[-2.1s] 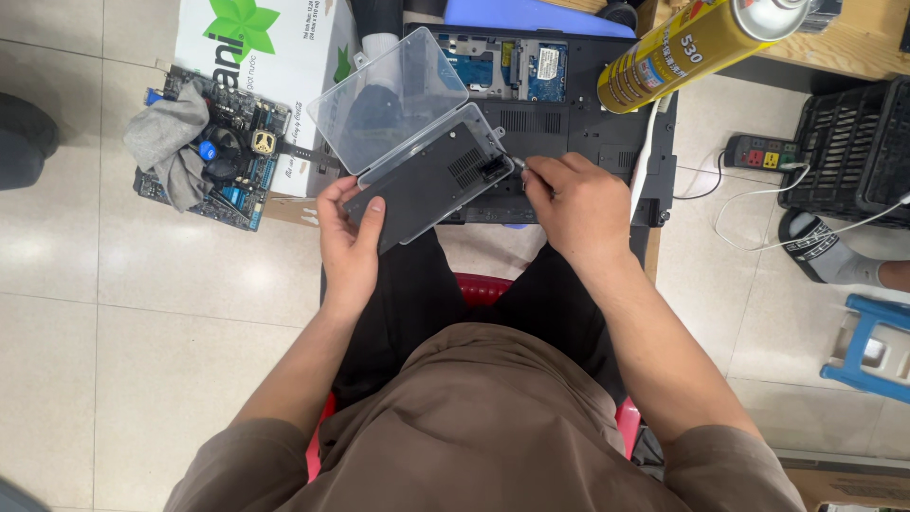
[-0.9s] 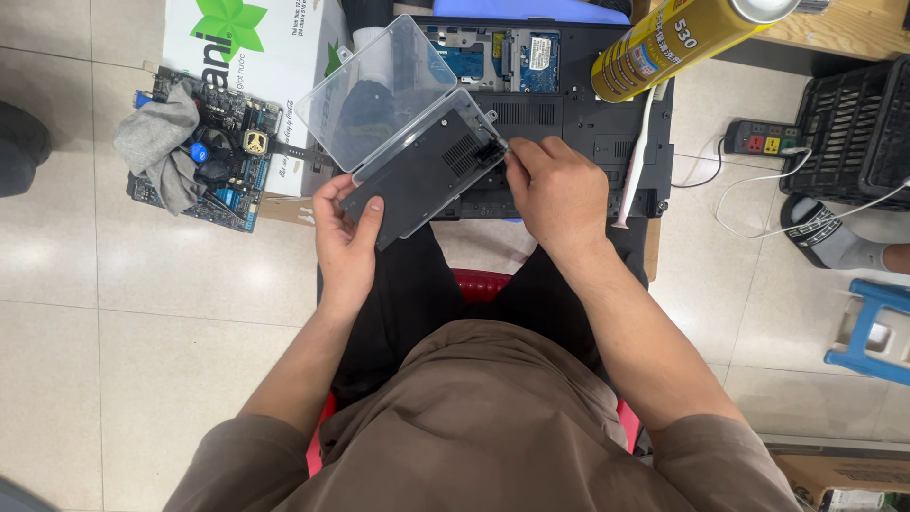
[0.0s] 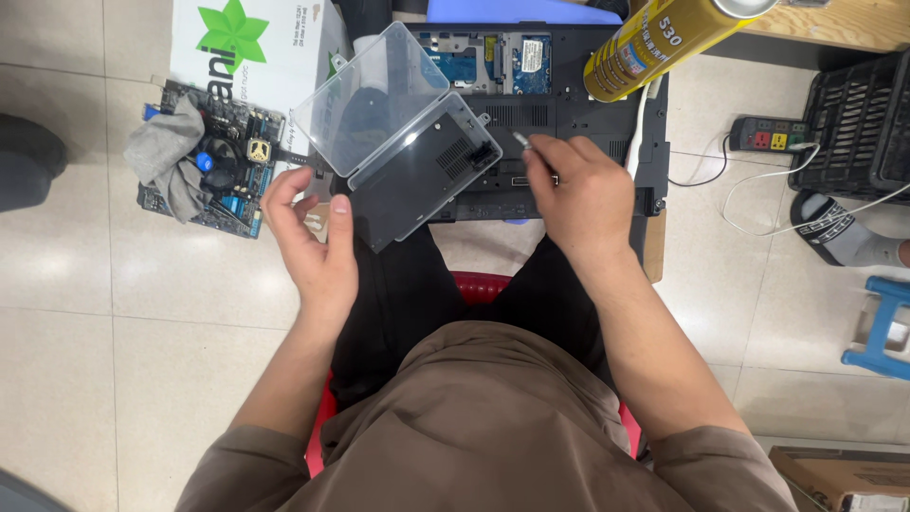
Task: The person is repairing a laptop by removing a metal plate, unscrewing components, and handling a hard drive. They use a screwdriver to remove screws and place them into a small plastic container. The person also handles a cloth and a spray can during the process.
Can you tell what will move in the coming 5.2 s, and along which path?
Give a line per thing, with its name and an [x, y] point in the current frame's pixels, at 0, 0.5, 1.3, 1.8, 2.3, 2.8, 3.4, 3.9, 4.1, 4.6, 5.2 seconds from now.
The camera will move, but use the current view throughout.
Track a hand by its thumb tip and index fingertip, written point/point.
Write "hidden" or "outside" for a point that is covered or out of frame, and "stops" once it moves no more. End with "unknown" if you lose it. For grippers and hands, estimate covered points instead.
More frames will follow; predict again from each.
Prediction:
small silver and black screwdriver: [532, 149] [612, 142] [621, 237] [610, 249] [606, 268] [599, 257] [594, 254] [581, 261] [581, 261] [583, 265] [577, 274]
tiny screw: hidden hidden hidden [572, 216] [567, 239] [543, 239] [523, 227] [526, 237] [530, 237] [530, 241] [528, 253]
left hand: [338, 195]/[307, 173] [463, 219]/[461, 211] [567, 192]/[578, 195] [561, 208]/[568, 208] [560, 233]/[568, 236] [537, 237]/[544, 237] [517, 232]/[523, 221] [524, 239]/[530, 229] [524, 239]/[531, 231] [523, 240]/[530, 233] [522, 253]/[531, 247]
right hand: [533, 151]/[532, 141] [601, 138]/[608, 125] [616, 237]/[621, 227] [607, 254]/[612, 240] [608, 275]/[607, 263] [601, 263]/[599, 248] [595, 258]/[594, 243] [581, 262]/[582, 249] [583, 262]/[582, 251] [584, 263]/[580, 254] [581, 272]/[575, 266]

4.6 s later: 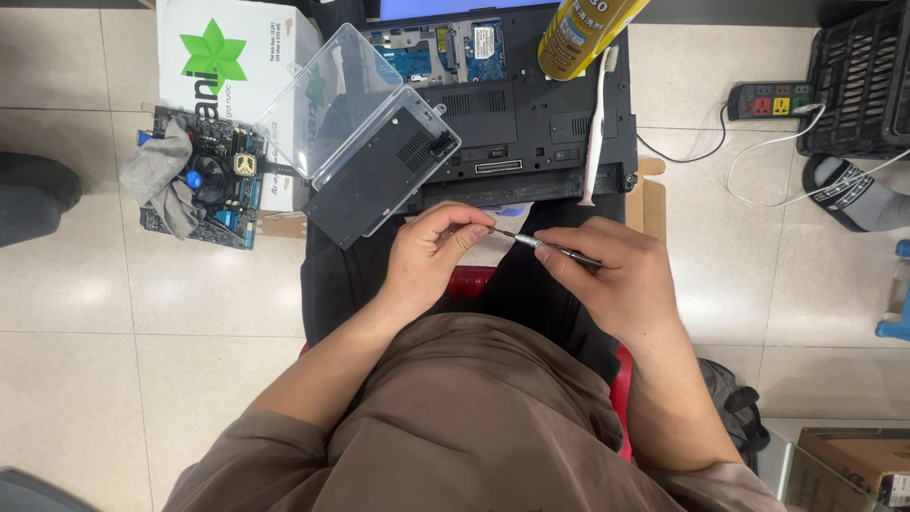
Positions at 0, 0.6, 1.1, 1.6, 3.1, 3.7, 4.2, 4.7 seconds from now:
small silver and black screwdriver: [543, 246] [535, 255] [538, 274] [534, 244] [475, 54] [472, 59] [472, 62] [472, 66]
tiny screw: [492, 228] [489, 239] [485, 251] [477, 225] hidden hidden hidden hidden
left hand: [485, 227]/[492, 220] [483, 239]/[492, 233] [475, 246]/[484, 241] [470, 221]/[478, 214] [453, 65]/[458, 63] [457, 66]/[463, 66] stops
right hand: [545, 245]/[539, 236] [538, 253]/[532, 247] [542, 271]/[534, 263] [537, 244]/[528, 236] [495, 46]/[498, 51] stops

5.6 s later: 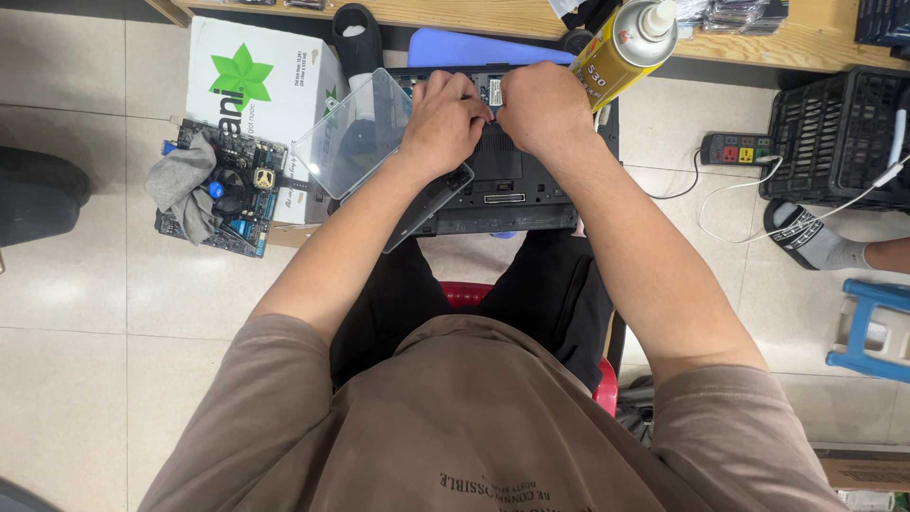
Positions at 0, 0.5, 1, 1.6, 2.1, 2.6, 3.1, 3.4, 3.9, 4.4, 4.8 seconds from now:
small silver and black screwdriver: [496, 118] hidden hidden hidden hidden hidden hidden hidden hidden hidden [553, 265]
left hand: [484, 118]/[488, 120] [485, 117]/[488, 119] [484, 117]/[489, 118] [482, 116]/[485, 116] [478, 114]/[487, 109] [415, 250]/[427, 243] [411, 306]/[421, 300] [411, 307]/[420, 303] [413, 310]/[422, 307] [412, 310]/[421, 306] [416, 296]/[425, 291]
right hand: [516, 108]/[521, 115] [513, 107]/[518, 112] [517, 107]/[522, 115] [505, 108]/[519, 111] [511, 101]/[521, 105] [507, 111]/[506, 103] [496, 99]/[489, 80] [490, 108]/[483, 81] [506, 103]/[500, 114] [519, 107]/[511, 112] [546, 276]/[553, 263]

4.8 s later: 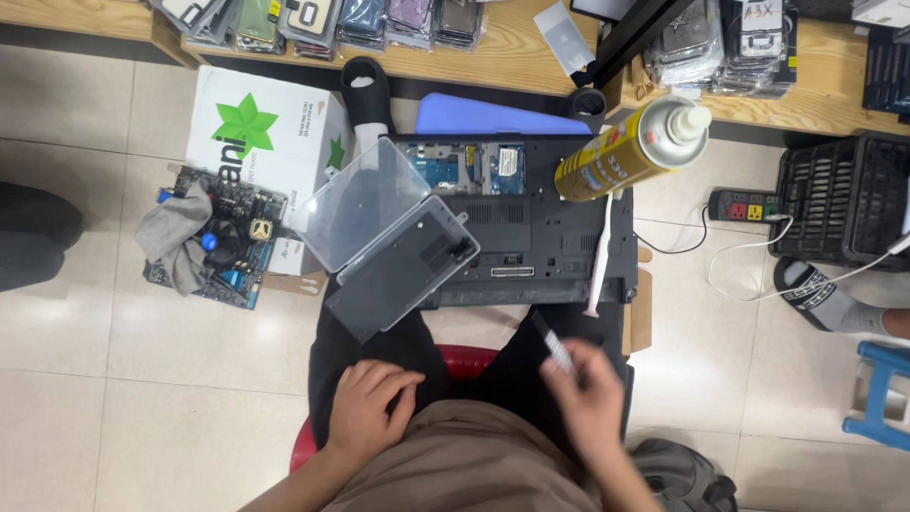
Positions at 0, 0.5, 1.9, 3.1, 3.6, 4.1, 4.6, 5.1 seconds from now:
small silver and black screwdriver: [559, 350] [532, 358] stops
left hand: [411, 384]/[420, 378] [422, 397]/[428, 389] [449, 234]/[446, 234] [455, 230]/[448, 227] [451, 230]/[452, 230] [456, 229]/[456, 228] [463, 230]/[461, 230] [472, 229]/[460, 229]
right hand: [551, 362]/[559, 347] [537, 372]/[535, 360] [527, 365]/[529, 352] stops

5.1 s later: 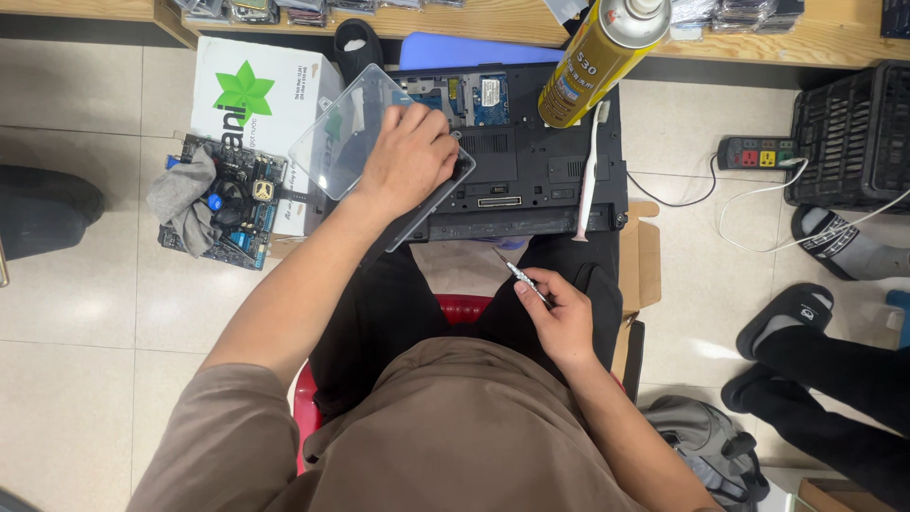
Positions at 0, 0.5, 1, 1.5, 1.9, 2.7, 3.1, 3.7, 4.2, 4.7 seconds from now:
black laptop cover plate: [398, 228] [398, 228] [398, 228] [398, 228] [398, 228] [376, 198] [315, 139] [340, 149] stops
left hand: [456, 152]/[444, 153] [457, 148]/[450, 154] [456, 142]/[446, 153] [466, 142]/[452, 156] [445, 150]/[436, 138] [361, 245]/[331, 178] [325, 192]/[287, 133] [332, 155]/[295, 120] [418, 168]/[417, 152] [442, 176]/[461, 163]

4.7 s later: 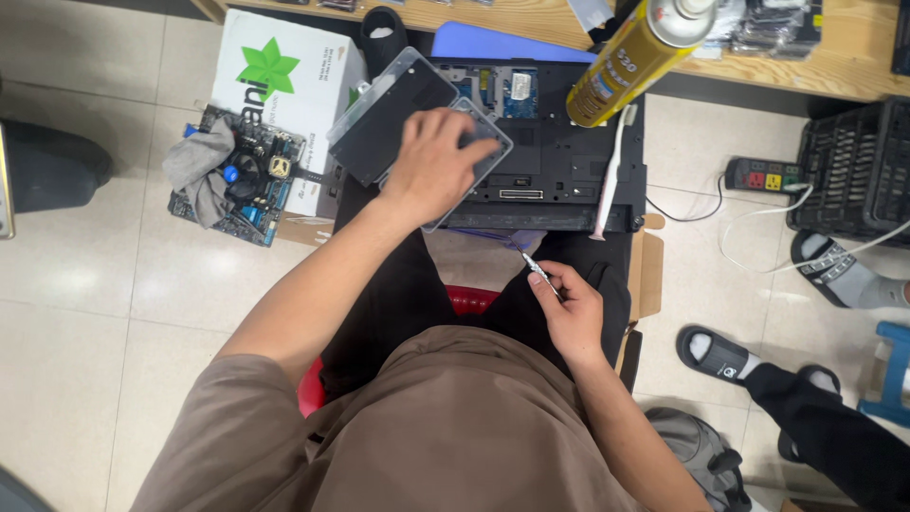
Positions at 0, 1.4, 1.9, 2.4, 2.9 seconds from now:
left hand: [468, 164]/[488, 151] [466, 150]/[489, 130] [471, 152]/[488, 136] [473, 139]/[489, 126] [477, 129]/[478, 122]

